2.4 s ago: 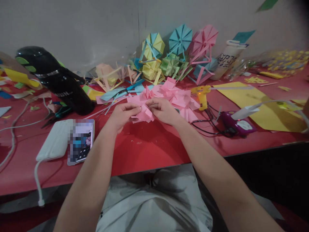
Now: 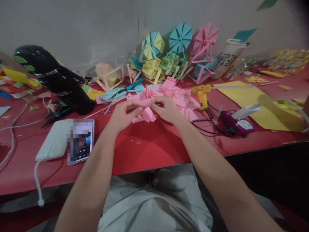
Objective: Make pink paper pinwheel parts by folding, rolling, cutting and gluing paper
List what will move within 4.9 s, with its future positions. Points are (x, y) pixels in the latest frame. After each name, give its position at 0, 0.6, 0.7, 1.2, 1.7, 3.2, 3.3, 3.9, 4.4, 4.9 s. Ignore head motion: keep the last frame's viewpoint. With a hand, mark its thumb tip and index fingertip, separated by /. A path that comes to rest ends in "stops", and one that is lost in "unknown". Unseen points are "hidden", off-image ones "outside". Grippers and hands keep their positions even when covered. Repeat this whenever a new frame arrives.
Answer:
left hand: (146, 110)/(144, 110) (138, 105)/(138, 104) (140, 105)/(140, 104) (139, 103)/(137, 100) (139, 104)/(137, 100) (142, 107)/(137, 99) (142, 108)/(138, 100) (139, 106)/(138, 107) (142, 107)/(138, 108) (144, 107)/(139, 109)
right hand: (145, 103)/(150, 110) (143, 106)/(146, 106) (143, 107)/(146, 109) (143, 104)/(146, 107) (143, 104)/(146, 107) (142, 105)/(145, 102) (142, 105)/(145, 108) (142, 106)/(145, 110) (142, 106)/(141, 103) (144, 105)/(151, 110)

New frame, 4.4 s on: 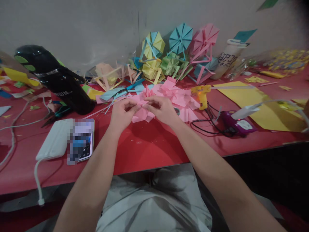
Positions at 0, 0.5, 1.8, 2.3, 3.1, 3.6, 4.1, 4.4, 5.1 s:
rectangular pink paper strip: hidden hidden (135, 109) (135, 109) (136, 107) (129, 98) (136, 110) (140, 113) (140, 114)
left hand: (143, 106)/(138, 108) (144, 107)/(139, 109) (130, 103)/(130, 103) (131, 106)/(127, 100) (134, 108)/(132, 102) (124, 106)/(125, 97) (131, 105)/(119, 94) (134, 111)/(134, 107) (137, 107)/(136, 108)
right hand: (143, 106)/(141, 103) (144, 105)/(151, 110) (151, 95)/(149, 106) (145, 115)/(141, 114) (146, 116)/(142, 115) (142, 110)/(141, 110) (148, 111)/(140, 109) (151, 109)/(145, 109) (149, 108)/(143, 107)

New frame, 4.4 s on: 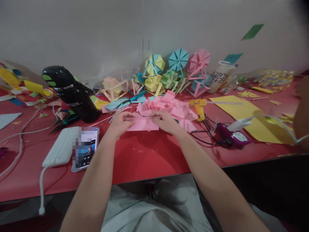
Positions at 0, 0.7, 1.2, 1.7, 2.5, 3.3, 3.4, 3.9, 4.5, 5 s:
rectangular pink paper strip: (142, 123) (143, 124) (145, 126) (145, 130) stops
left hand: (137, 121)/(137, 118) (140, 118)/(139, 118) (142, 124)/(146, 121) (144, 127)/(145, 124) (146, 125)/(144, 122) (145, 122)/(145, 122) (146, 123)/(145, 122) (146, 123)/(144, 123) (146, 124)/(144, 123) (148, 125)/(146, 124)
right hand: (153, 120)/(147, 119) (151, 118)/(145, 117) (154, 115)/(150, 118) (145, 124)/(145, 126) (145, 122)/(147, 127) (145, 121)/(149, 127) (146, 121)/(149, 127) (146, 121)/(149, 127) (147, 122)/(148, 126) (147, 123)/(147, 126)

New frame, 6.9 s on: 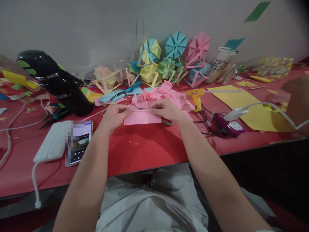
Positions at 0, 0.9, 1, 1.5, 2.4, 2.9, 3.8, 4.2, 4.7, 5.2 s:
rectangular pink paper strip: (142, 117) (144, 121) (144, 121) (141, 122) (140, 122) (142, 125) (141, 126) stops
left hand: (136, 110)/(135, 111) (140, 116)/(141, 116) (139, 116)/(139, 116) (138, 117)/(137, 117) (139, 117)/(140, 117) (143, 121)/(143, 120) (142, 121)/(141, 122) (143, 123)/(142, 124) (145, 122)/(144, 124) (142, 121)/(142, 124)
right hand: (147, 112)/(147, 111) (151, 115)/(150, 115) (150, 113)/(149, 114) (150, 115)/(149, 115) (149, 114)/(148, 115) (149, 116)/(147, 117) (149, 116)/(147, 116) (147, 119)/(146, 120) stops

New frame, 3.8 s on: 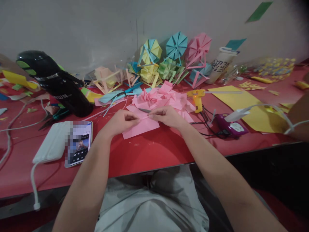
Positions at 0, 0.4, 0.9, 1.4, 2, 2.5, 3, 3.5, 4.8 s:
right hand: (149, 117)/(147, 117) (147, 120)/(146, 120) (147, 121)/(146, 123) (148, 120)/(148, 122) (146, 123)/(145, 125) (147, 121)/(146, 123) (147, 123)/(145, 123) (147, 124)/(145, 124) (146, 123)/(148, 125)

